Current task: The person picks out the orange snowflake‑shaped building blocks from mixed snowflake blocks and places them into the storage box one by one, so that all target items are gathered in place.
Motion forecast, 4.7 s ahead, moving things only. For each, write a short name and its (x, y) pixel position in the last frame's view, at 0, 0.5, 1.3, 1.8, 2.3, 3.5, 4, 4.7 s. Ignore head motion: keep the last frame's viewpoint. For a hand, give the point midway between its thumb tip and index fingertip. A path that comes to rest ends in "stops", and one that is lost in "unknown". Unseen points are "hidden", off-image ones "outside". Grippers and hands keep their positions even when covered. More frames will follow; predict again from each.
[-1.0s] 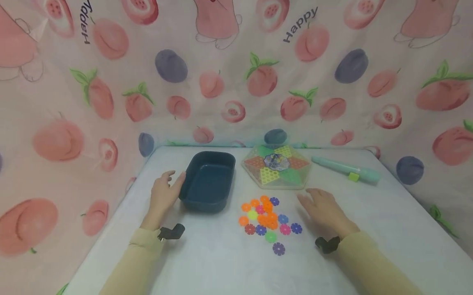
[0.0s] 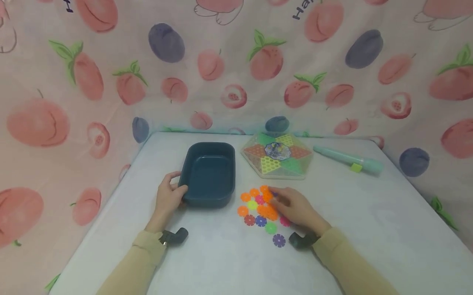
orange snowflake block: (268, 197) (268, 198) (269, 199) (269, 199) (270, 198) (272, 198) (248, 166) (201, 159)
left hand: (185, 180) (185, 179) (186, 192) (190, 184) (191, 183) (190, 187) stops
right hand: (270, 197) (268, 200) (269, 201) (270, 201) (271, 201) (274, 200) (247, 171) (202, 157)

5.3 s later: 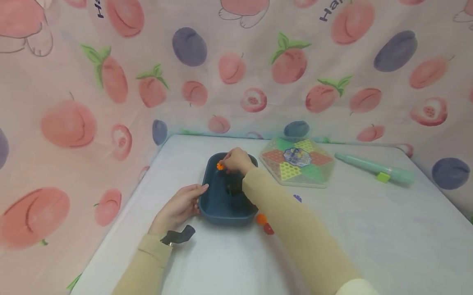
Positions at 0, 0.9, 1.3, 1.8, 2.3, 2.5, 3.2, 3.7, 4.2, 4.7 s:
right hand: (223, 165) (225, 170) (225, 171) (226, 170) (228, 169) (228, 169) (225, 168) (219, 163) (225, 155) (241, 164)

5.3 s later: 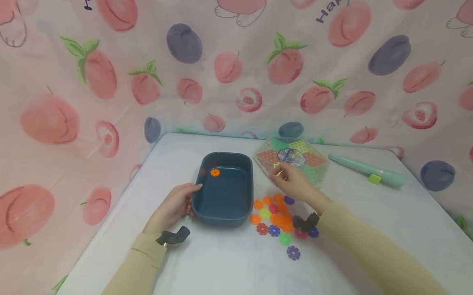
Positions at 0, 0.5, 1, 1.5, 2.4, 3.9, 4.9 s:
orange snowflake block: (282, 209) (282, 209) (282, 209) (281, 208) (283, 207) (285, 207) (283, 192)
right hand: (273, 177) (281, 194) (283, 205) (281, 208) (283, 208) (283, 207) (283, 189)

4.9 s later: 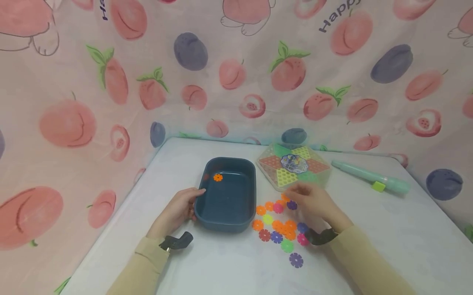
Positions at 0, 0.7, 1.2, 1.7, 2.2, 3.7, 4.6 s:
orange snowflake block: (285, 197) (268, 185) (247, 178) (232, 175) (222, 171) (216, 185) (216, 185)
right hand: (286, 194) (267, 182) (247, 177) (232, 173) (223, 168) (219, 184) (221, 185)

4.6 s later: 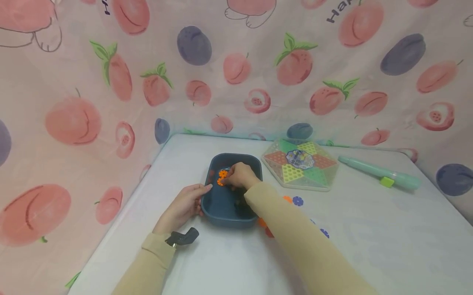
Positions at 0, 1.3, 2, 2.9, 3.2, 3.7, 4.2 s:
right hand: (226, 182) (227, 181) (228, 181) (225, 173) (226, 169) (248, 162) (283, 186)

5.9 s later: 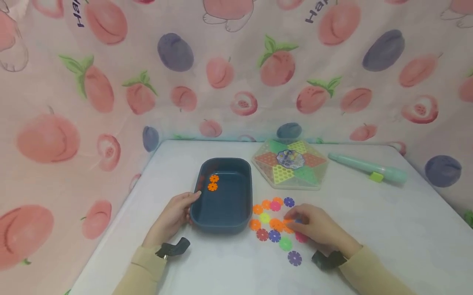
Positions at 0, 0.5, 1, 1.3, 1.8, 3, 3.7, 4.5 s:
orange snowflake block: (289, 222) (288, 223) (289, 223) (288, 223) (289, 223) (289, 208) (249, 189) (216, 188)
right hand: (286, 222) (287, 222) (286, 225) (286, 225) (287, 225) (288, 209) (250, 189) (217, 184)

